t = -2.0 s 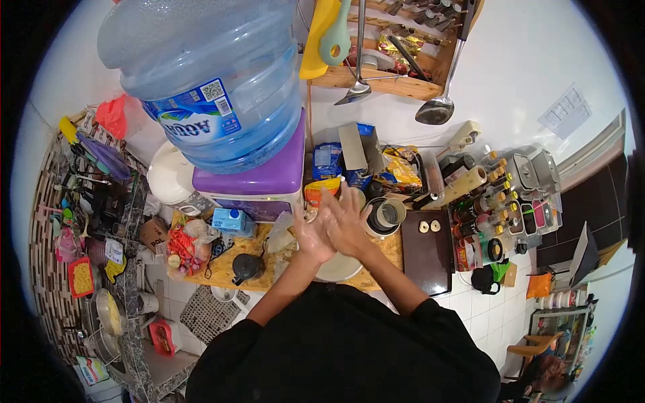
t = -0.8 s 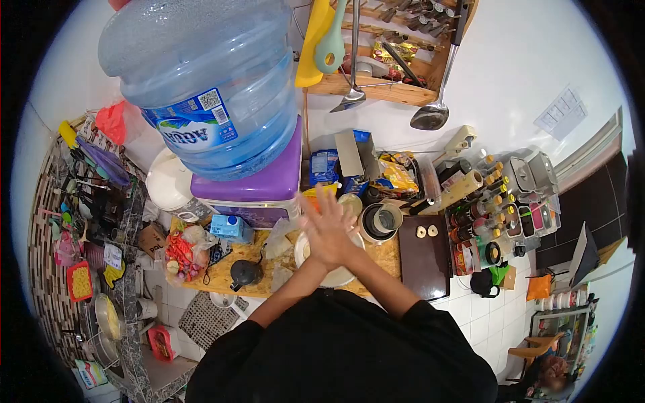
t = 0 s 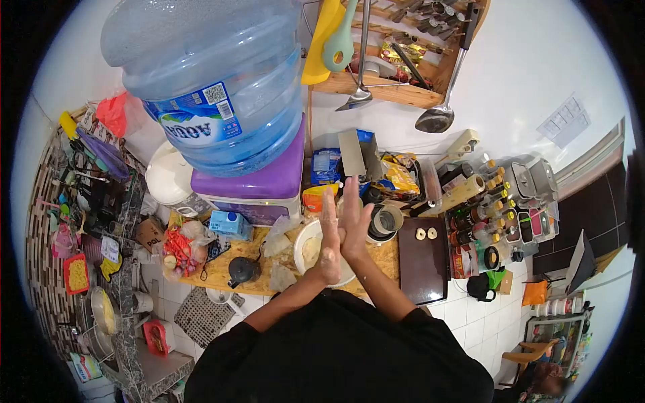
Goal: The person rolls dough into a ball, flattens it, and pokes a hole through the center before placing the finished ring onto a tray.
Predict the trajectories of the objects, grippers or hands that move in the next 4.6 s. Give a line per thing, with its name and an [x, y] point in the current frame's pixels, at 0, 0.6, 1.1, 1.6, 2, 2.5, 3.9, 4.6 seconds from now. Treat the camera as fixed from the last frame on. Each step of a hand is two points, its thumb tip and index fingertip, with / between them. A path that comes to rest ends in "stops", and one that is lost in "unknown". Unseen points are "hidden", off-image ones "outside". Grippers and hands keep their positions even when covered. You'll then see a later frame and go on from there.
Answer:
small pale dough piece: hidden [340, 232] [337, 233] [338, 223] [343, 222] [348, 228] [344, 222] [358, 218]
left hand: [313, 241]/[323, 188] [318, 225]/[325, 173] [314, 223]/[309, 162] [319, 226]/[310, 146] [318, 229]/[330, 150] [328, 232]/[347, 150] [333, 219]/[342, 150] [331, 226]/[350, 174]

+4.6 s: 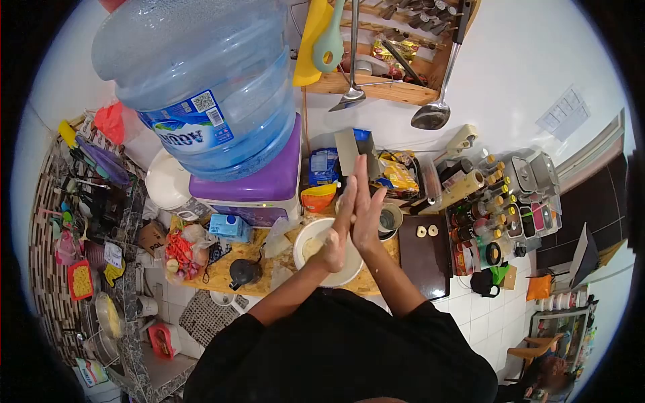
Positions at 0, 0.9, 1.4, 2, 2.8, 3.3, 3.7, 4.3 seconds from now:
small pale dough piece: [353, 219] [337, 227] [332, 231] [326, 236] [336, 229] [329, 227] stops
left hand: [324, 228]/[344, 174] [324, 194]/[338, 182] [310, 197]/[327, 181] [291, 188]/[314, 172] [303, 198]/[323, 175] [292, 196]/[319, 175] [289, 192]/[316, 171] [290, 196]/[315, 169]
right hand: [381, 186]/[358, 159] [359, 206]/[340, 169] [341, 208]/[335, 174] [340, 224]/[323, 183] [342, 199]/[330, 174] [334, 205]/[325, 178] [334, 216]/[324, 189] [331, 213]/[330, 189]

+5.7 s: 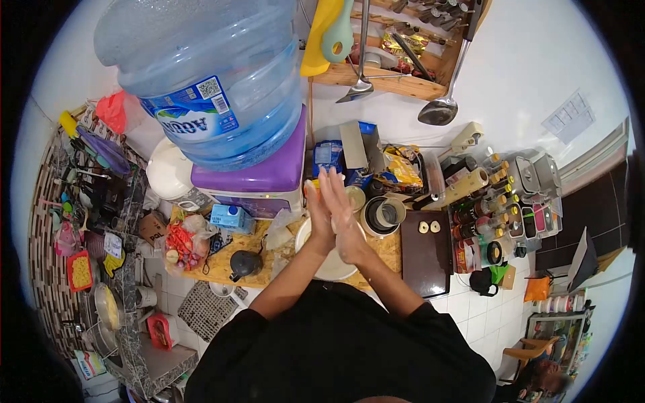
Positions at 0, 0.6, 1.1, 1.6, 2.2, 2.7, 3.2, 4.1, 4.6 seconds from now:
left hand: [307, 182]/[326, 168] [311, 184]/[330, 167] [313, 197]/[328, 170] [293, 182]/[319, 162] [303, 185]/[325, 158] [303, 174]/[321, 155] [308, 177]/[326, 157] [311, 186]/[330, 165] [298, 177]/[322, 159]
right hand: [344, 207]/[331, 169] [350, 201]/[336, 170] [350, 184]/[346, 158] [334, 208]/[333, 174] [350, 192]/[345, 162] [352, 204]/[333, 172] [360, 201]/[346, 162] [368, 181]/[354, 161] [352, 197]/[345, 170]

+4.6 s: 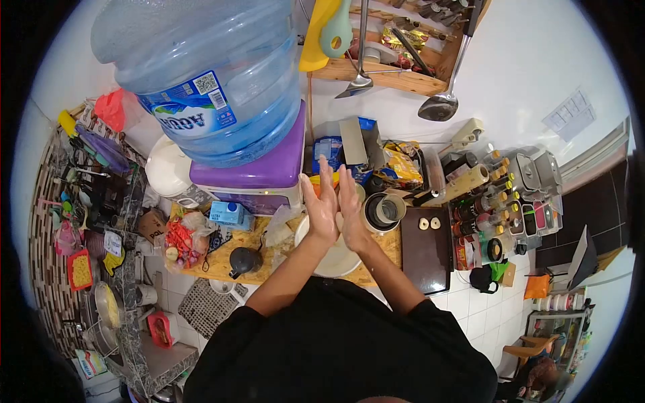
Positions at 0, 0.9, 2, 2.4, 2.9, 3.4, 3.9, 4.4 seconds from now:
left hand: [297, 173]/[322, 155] [311, 184]/[335, 165] [315, 187]/[336, 173] [309, 189]/[329, 171] [298, 179]/[323, 163] [297, 175]/[325, 163] [310, 181]/[336, 166] [317, 186]/[342, 168]
right hand: [352, 193]/[344, 165] [334, 190]/[336, 162] [353, 184]/[344, 159] [363, 172]/[351, 155] [346, 190]/[342, 164] [334, 206]/[331, 169] [339, 189]/[335, 159] [345, 175]/[342, 148]

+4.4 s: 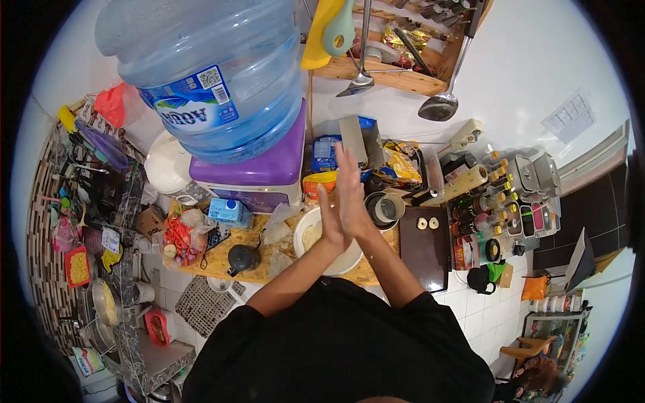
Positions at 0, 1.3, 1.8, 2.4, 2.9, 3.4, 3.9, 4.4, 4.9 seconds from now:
left hand: [317, 183]/[342, 166] [310, 185]/[329, 165] [336, 193]/[358, 178] [300, 186]/[338, 170] [308, 220]/[342, 178] [317, 201]/[354, 178] [318, 195]/[347, 180] [307, 184]/[339, 168] [301, 186]/[334, 169]
right hand: [346, 173]/[342, 145] [312, 212]/[309, 181] [300, 206]/[302, 173] [306, 217]/[306, 185] unknown

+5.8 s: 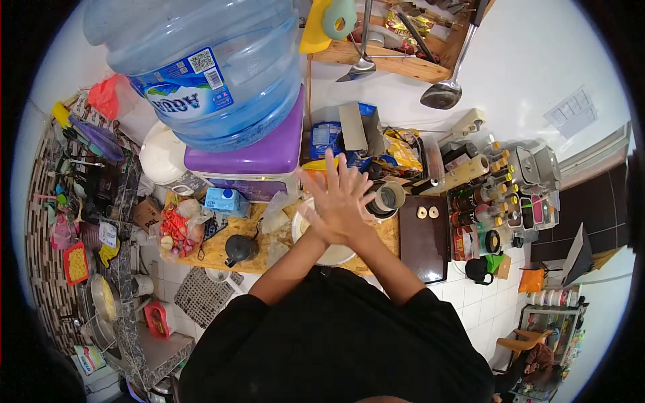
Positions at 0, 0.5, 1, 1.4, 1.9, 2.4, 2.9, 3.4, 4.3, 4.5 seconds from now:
left hand: [310, 175]/[351, 157] [297, 197]/[309, 161] [300, 166]/[346, 152] unknown
right hand: [302, 205]/[303, 167] [307, 206]/[307, 171] [337, 222]/[339, 188] [327, 234]/[327, 205] [330, 230]/[334, 198] [334, 229]/[336, 202] [328, 231]/[329, 207] [327, 233]/[330, 205] [332, 232]/[333, 204] [333, 233]/[332, 210]

